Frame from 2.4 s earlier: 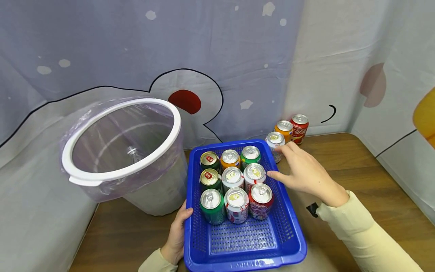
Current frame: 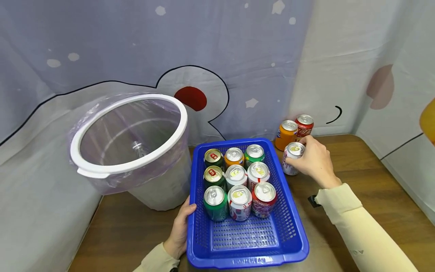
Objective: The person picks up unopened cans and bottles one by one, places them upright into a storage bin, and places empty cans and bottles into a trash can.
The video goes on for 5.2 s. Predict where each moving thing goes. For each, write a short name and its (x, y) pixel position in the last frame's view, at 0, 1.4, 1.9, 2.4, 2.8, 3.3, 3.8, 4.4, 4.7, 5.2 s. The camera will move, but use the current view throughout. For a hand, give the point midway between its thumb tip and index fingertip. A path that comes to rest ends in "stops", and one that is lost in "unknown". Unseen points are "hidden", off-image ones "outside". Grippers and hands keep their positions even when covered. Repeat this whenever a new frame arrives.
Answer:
white soda can: (293, 158) (281, 210) (240, 223) (219, 230) (213, 232) (213, 232) (214, 233) (215, 234) (215, 234) (217, 229)
right hand: (291, 151) (275, 204) (236, 221) (217, 229) (212, 231) (214, 229) (215, 223) (216, 224) (216, 227) (220, 211)

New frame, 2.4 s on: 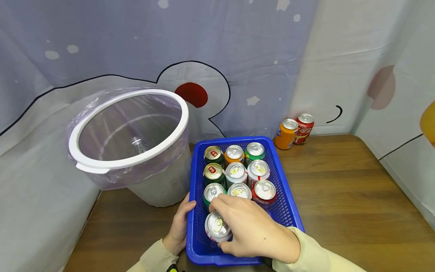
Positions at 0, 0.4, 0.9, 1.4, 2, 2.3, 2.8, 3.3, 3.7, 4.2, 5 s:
right hand: (216, 227) (212, 229) (214, 226) (215, 221) (215, 222) (216, 224) (220, 208) (254, 168) (276, 147) (289, 131) (288, 128)

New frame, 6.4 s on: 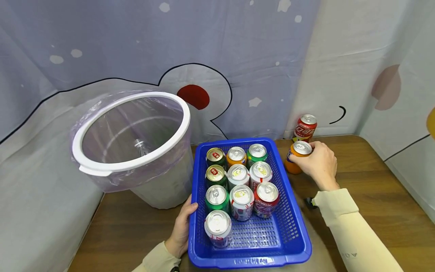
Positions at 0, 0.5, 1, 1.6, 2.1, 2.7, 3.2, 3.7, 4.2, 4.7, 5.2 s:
orange Fanta can: (298, 156) (306, 165) (317, 169) (281, 211) (255, 226) (247, 228) stops
right hand: (298, 152) (306, 159) (316, 164) (277, 208) (251, 223) (244, 225) stops

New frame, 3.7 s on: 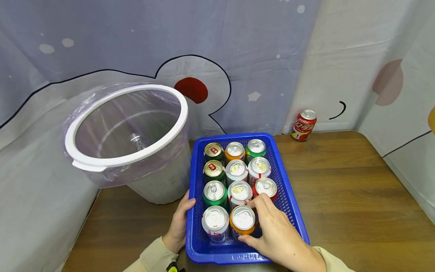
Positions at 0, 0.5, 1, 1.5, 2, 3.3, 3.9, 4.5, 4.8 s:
right hand: (243, 223) (242, 223) (242, 221) (242, 222) (242, 222) (265, 194) (293, 156) (305, 131) (305, 124)

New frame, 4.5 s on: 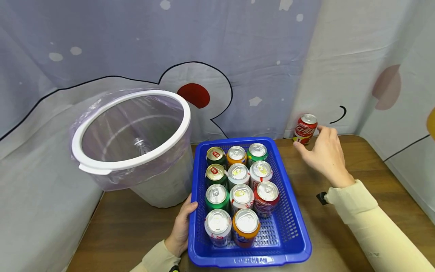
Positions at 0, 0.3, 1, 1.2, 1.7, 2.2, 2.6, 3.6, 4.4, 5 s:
red Coca-Cola can: (305, 129) (305, 129) (304, 127) (304, 127) (304, 127) (306, 130) (311, 132) (309, 144) (294, 198) (279, 219)
right hand: (306, 135) (306, 127) (305, 123) (306, 123) (306, 124) (307, 125) (311, 126) (309, 140) (293, 196) (276, 218)

